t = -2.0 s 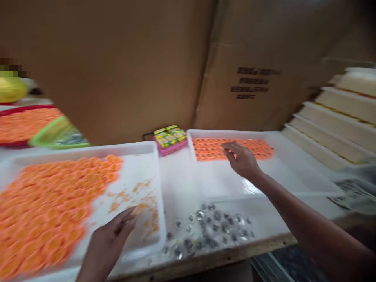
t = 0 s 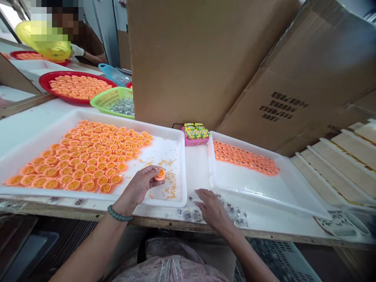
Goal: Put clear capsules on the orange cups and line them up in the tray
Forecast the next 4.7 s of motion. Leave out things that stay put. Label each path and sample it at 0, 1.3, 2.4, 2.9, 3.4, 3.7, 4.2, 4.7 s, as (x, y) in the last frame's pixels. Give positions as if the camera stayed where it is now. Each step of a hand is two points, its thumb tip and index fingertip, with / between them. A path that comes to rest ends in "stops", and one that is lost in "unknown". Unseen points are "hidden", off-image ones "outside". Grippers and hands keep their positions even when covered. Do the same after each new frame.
orange cup: (160, 175) (171, 178) stops
clear capsule: hidden (184, 179) (174, 175) stops
left hand: (161, 169)/(162, 170) (172, 173)/(173, 173) (171, 173)/(175, 168) (172, 173)/(176, 170) (172, 173)/(174, 169) (172, 173)/(174, 170) (178, 178)/(178, 171) (177, 178)/(176, 170)
right hand: (200, 201)/(194, 193) (186, 178)/(184, 175) (176, 174)/(175, 174) (173, 182)/(171, 172) (173, 179)/(178, 173) (171, 180)/(175, 177) (174, 182)/(175, 179) (177, 183)/(177, 178)

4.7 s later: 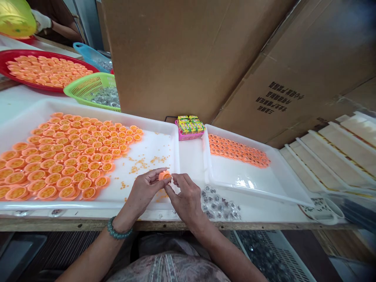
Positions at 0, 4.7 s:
orange cup: (164, 177) (267, 163)
clear capsule: (165, 176) (268, 162)
left hand: (170, 179)/(169, 169) (173, 184)/(170, 179)
right hand: (170, 184)/(170, 177) (268, 160)/(264, 157)

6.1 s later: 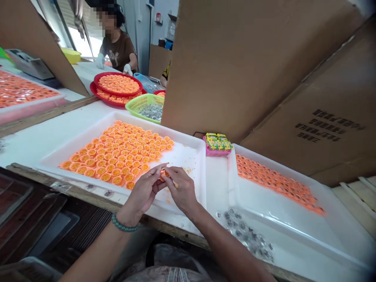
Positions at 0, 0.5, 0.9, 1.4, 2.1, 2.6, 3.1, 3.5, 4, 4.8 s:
orange cup: (164, 174) (174, 178) (177, 180) (176, 180) (179, 183) (180, 183) (182, 187) (182, 187) (181, 187) (243, 174)
clear capsule: hidden hidden hidden hidden (203, 202) (214, 197) (193, 188) (183, 185) (182, 185) (243, 173)
left hand: (163, 171)/(167, 165) (175, 171)/(180, 173) (182, 177)/(182, 176) (185, 179)/(181, 177) (188, 182)/(183, 178) (189, 187)/(186, 179) (188, 191)/(188, 180) (190, 192)/(194, 183) (190, 191)/(191, 180) (193, 197)/(188, 180)
right hand: (166, 178)/(163, 170) (202, 189)/(197, 186) (211, 221)/(205, 222) (208, 224)/(205, 216) (205, 208)/(205, 203) (217, 201)/(217, 197) (199, 192)/(198, 189) (187, 185)/(185, 182) (185, 186)/(187, 186) (245, 173)/(246, 173)

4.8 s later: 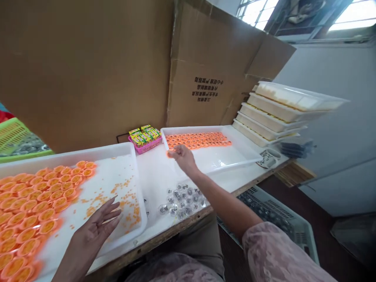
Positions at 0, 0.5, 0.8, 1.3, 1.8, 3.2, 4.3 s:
orange cup: hidden hidden hidden hidden (59, 227) (101, 215) (106, 214)
left hand: (117, 218)/(114, 199) (98, 207)/(96, 202) (45, 226)/(44, 220) outside outside (97, 206)/(105, 206) (104, 207)/(105, 205)

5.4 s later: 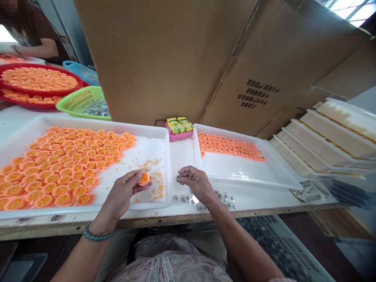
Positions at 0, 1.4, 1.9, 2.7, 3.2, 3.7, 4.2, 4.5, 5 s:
clear capsule: (179, 176) (156, 177) (160, 171) (160, 171) (157, 174) (161, 176) (157, 174) (150, 174) (140, 174)
left hand: (144, 172)/(147, 172) (143, 171)/(146, 170) (143, 172)/(145, 171) (143, 171)/(144, 171) (143, 172)/(144, 171) (143, 172)/(144, 171) (142, 171)/(145, 170) (139, 171)/(143, 166) (135, 173)/(141, 168)
right hand: (179, 179)/(178, 174) (158, 175)/(157, 165) (162, 170)/(163, 167) (162, 170)/(164, 165) (162, 170)/(164, 166) (163, 173)/(163, 164) (160, 172)/(160, 170) (151, 173)/(149, 169) (141, 172)/(141, 170)

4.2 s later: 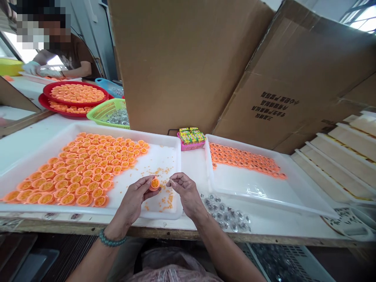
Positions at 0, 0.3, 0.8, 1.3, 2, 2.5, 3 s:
orange cup: (154, 184) (154, 182) (152, 183) (153, 183) (221, 163) (221, 165) (222, 166)
clear capsule: (169, 183) (162, 182) (153, 182) (154, 182) (221, 162) (222, 164) (222, 166)
left hand: (154, 180)/(157, 178) (152, 179)/(155, 174) (148, 181)/(154, 175) (155, 185)/(151, 172) (165, 188)/(162, 182) unknown
right hand: (172, 182)/(172, 179) (163, 182)/(161, 178) (154, 180)/(153, 178) (158, 184)/(156, 176) (221, 163)/(219, 164) unknown

